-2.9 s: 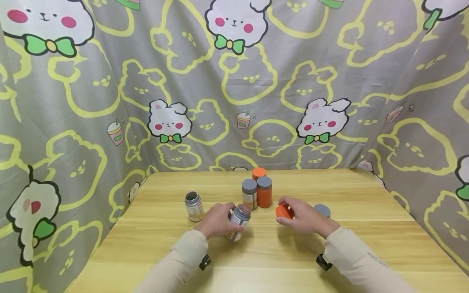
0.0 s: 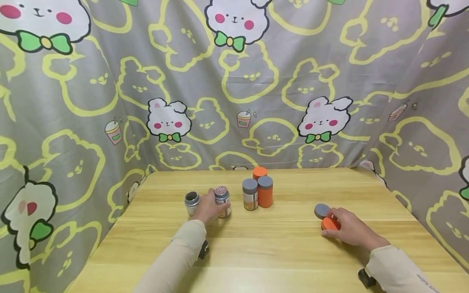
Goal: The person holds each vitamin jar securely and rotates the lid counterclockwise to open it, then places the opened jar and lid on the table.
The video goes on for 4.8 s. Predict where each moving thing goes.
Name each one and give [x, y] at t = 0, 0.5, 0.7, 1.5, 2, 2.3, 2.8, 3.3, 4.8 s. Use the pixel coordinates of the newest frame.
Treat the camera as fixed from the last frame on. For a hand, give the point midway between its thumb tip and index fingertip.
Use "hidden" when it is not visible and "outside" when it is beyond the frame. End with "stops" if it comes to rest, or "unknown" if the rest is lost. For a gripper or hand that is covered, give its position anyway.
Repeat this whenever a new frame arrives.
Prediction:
left hand: [222, 199] [221, 200] [220, 198] [219, 198] [219, 197] [222, 193] [236, 184] [247, 192] [252, 194]
right hand: [326, 227] [325, 228] [325, 228] [326, 227] [326, 226] [326, 218] [313, 209] [298, 206] [280, 206]

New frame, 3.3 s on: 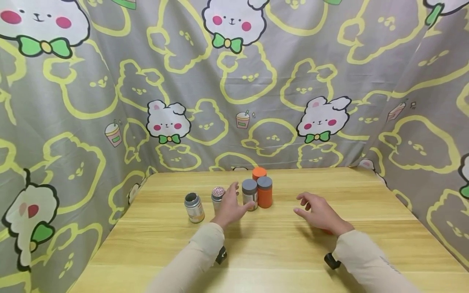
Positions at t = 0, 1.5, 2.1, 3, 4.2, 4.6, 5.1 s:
gray vitamin jar with white label: [250, 197] [250, 198] [253, 203] [258, 217] [260, 226] stops
gray lid: [249, 185] [249, 185] [253, 190] [264, 206] [269, 215] stops
left hand: [246, 192] [251, 194] [254, 200] [260, 219] [264, 228] stops
right hand: [297, 206] [279, 206] [277, 208] [270, 208] [266, 216] stops

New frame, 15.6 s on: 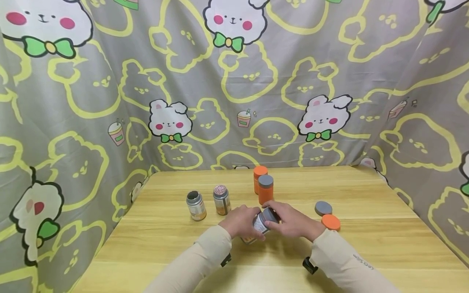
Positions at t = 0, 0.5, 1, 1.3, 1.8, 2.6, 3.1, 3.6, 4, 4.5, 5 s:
gray vitamin jar with white label: [259, 225] [259, 225] [258, 225] [257, 225] [254, 225] [245, 219] [236, 217] [226, 215] [220, 214] [215, 215] [214, 217]
gray lid: [270, 215] [270, 215] [269, 215] [270, 215] [273, 214] [283, 209] [295, 207] [305, 205] [315, 205] [324, 206] [330, 206]
left hand: [263, 229] [264, 229] [263, 229] [263, 228] [260, 228] [249, 220] [239, 216] [230, 214] [223, 213] [217, 215] [216, 216]
right hand: [263, 218] [264, 215] [263, 217] [264, 217] [266, 214] [277, 210] [289, 208] [300, 206] [310, 205] [319, 205] [325, 205]

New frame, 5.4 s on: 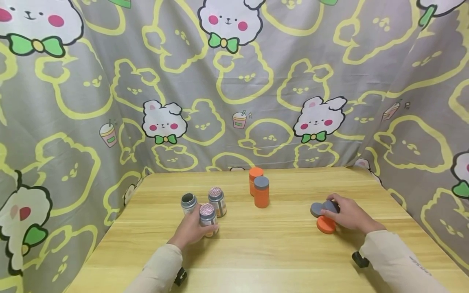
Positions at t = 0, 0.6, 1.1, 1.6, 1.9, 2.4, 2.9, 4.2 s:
left hand: [211, 219] [210, 219] [209, 218] [207, 216] [205, 212] [208, 204] [212, 203] [245, 195]
right hand: [326, 207] [329, 206] [330, 206] [332, 207] [332, 207] [331, 208] [330, 210] [308, 191]

